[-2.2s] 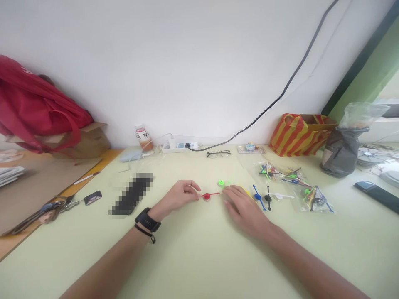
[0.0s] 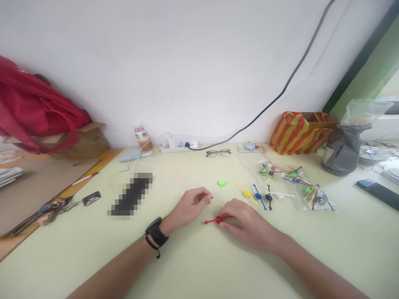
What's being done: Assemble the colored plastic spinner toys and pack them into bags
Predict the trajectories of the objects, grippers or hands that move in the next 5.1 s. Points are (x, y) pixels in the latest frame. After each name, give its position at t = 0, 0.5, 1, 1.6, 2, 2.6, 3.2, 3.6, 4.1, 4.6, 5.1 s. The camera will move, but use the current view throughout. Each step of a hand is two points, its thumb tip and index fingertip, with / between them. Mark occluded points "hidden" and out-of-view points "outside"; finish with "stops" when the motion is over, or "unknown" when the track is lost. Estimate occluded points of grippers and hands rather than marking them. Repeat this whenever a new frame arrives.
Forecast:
red plastic spinner: (219, 220) (221, 208) (222, 202) (222, 202) (223, 203) (221, 200) (223, 203) (222, 201) (220, 201) stops
left hand: (212, 196)/(213, 203) (222, 209)/(227, 208) (220, 204)/(220, 204) (220, 203)/(223, 198) (222, 207)/(226, 202) (221, 205)/(221, 200) (221, 206)/(223, 202) (221, 204)/(221, 201) (219, 203)/(220, 199) stops
right hand: (224, 222)/(220, 224) (227, 210)/(224, 213) (235, 202)/(227, 197) (227, 210)/(221, 197) (229, 208)/(222, 204) (235, 199)/(230, 211) (227, 208)/(224, 199) (235, 205)/(235, 222) (227, 213)/(221, 200) (229, 213)/(240, 226) (229, 213)/(224, 200)

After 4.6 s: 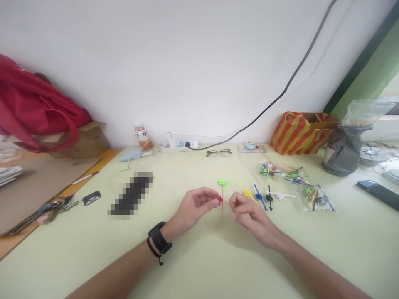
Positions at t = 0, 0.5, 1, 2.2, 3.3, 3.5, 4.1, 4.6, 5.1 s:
red plastic spinner: (221, 200) (220, 198) (219, 197) (206, 200) (207, 210) stops
yellow plastic spinner: (247, 194) (247, 194) (247, 194) (247, 194) (223, 207) stops
blue plastic spinner: (258, 196) (258, 196) (258, 196) (254, 197) (229, 212) stops
left hand: (220, 202)/(220, 199) (219, 201)/(220, 198) (218, 200)/(218, 196) (217, 200)/(220, 202) (215, 136)/(230, 158) (215, 128)/(222, 158) (218, 134)/(230, 158) (214, 141)/(228, 154) (224, 183)/(225, 182)
right hand: (229, 213)/(240, 226) (229, 213)/(225, 200) (227, 213)/(239, 226) (246, 197)/(247, 189) (216, 149)/(228, 171) (215, 139)/(224, 160) (213, 143)/(223, 177) (213, 142)/(220, 173) (233, 183)/(229, 184)

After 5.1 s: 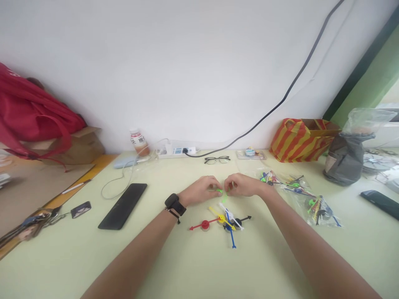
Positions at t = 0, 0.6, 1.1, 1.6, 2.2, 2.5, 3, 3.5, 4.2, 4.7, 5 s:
green plastic spinner: (220, 190) (209, 183) (216, 189) (215, 191) (217, 190) (215, 188) (214, 186) (217, 191) (219, 216) stops
small clear plastic bag: (250, 169) (250, 169) (250, 169) (250, 169) (250, 169) (250, 169) (250, 169) (250, 169) (250, 169) (249, 174) (252, 179)
left hand: (223, 195)/(224, 193) (208, 178)/(212, 182) (220, 194)/(221, 188) (220, 196)/(217, 192) (216, 191)/(217, 187) (214, 188)/(215, 184) (213, 187)/(213, 183) (217, 192)/(218, 190) (216, 188)/(218, 187) stops
right hand: (232, 194)/(228, 195) (224, 186)/(225, 190) (223, 190)/(219, 189) (223, 190)/(221, 188) (226, 185)/(224, 178) (228, 185)/(225, 172) (225, 184)/(229, 192) (220, 192)/(219, 193) (221, 210)/(223, 215) (237, 174)/(237, 171) (239, 168)/(240, 164)

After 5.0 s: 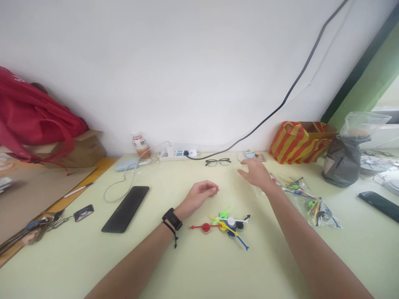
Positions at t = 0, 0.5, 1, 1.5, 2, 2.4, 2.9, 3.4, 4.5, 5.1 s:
small clear plastic bag: (253, 181) (227, 179) (216, 179) (217, 181) (218, 180) (212, 178) (210, 179) (210, 178) (210, 183) (212, 177)
left hand: (219, 190)/(220, 190) (218, 187)/(216, 184) (209, 182)/(207, 183) (213, 183)/(214, 184) (209, 178)/(208, 180) (204, 173)/(206, 175) (208, 179)/(211, 167) (202, 180)/(206, 163) (205, 187)/(205, 183) (205, 184)/(205, 182)
right hand: (241, 170)/(241, 166) (230, 164)/(231, 151) (224, 194)/(219, 180) (225, 168)/(224, 166) (228, 166)/(228, 168) (229, 178)/(220, 173) (233, 192)/(216, 171) (234, 199)/(215, 178) (230, 210)/(214, 185) (236, 160)/(220, 164)

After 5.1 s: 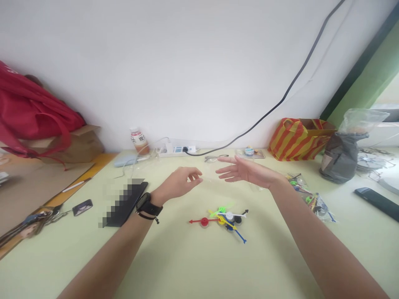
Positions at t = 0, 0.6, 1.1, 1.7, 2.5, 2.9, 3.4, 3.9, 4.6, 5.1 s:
green plastic spinner: (223, 210) (223, 210) (223, 210) (223, 210) (232, 184) (232, 171) (217, 180) (198, 190) (198, 191) (202, 196)
white plastic spinner: (229, 216) (229, 216) (229, 216) (229, 216) (229, 216) (229, 216) (229, 216) (229, 216) (237, 175) (230, 174)
small clear plastic bag: (210, 172) (211, 172) (212, 173) (212, 170) (207, 174) (213, 177) (212, 182) (204, 184) (206, 183) (209, 189)
left hand: (204, 180)/(203, 178) (204, 182)/(201, 187) (220, 199)/(221, 158) (205, 187)/(205, 159) (202, 188)/(205, 168) (206, 193)/(212, 171) (210, 189)/(219, 175) (206, 180)/(213, 172) (207, 181)/(216, 173) (212, 190)/(223, 178)
right hand: (235, 156)/(218, 160) (238, 151)/(220, 161) (225, 154)/(206, 170) (225, 162)/(225, 170) (237, 183)/(235, 186) (238, 167)/(241, 171) (226, 170)/(226, 169) (230, 208)/(229, 205) (239, 175)/(236, 178) (228, 171)/(229, 175)

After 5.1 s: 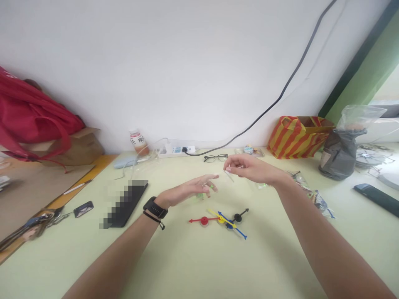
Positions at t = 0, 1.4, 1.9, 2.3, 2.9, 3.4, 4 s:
green plastic spinner: (201, 195) (203, 195) (210, 190) (197, 177) (206, 186) (207, 187) hidden
yellow plastic spinner: (221, 219) (221, 219) (221, 219) (221, 219) (225, 218) (228, 172) (215, 163)
blue plastic spinner: (229, 225) (229, 225) (229, 225) (229, 225) (233, 221) (223, 184) (209, 168)
white plastic spinner: (228, 173) (212, 181) (214, 182) (195, 172) (204, 184) stops
small clear plastic bag: (208, 188) (209, 188) (212, 187) (197, 175) (205, 184) stops
left hand: (211, 189)/(221, 177) (208, 182)/(221, 175) (208, 178)/(221, 186) (207, 180)/(203, 170) (212, 189)/(210, 179) (213, 191)/(212, 183) (212, 189)/(211, 182)
right hand: (226, 170)/(227, 174) (221, 175)/(222, 177) (229, 160)/(224, 161) (228, 198)/(228, 199) (223, 215)/(222, 215) (228, 173)/(229, 173) (216, 158)/(221, 160)

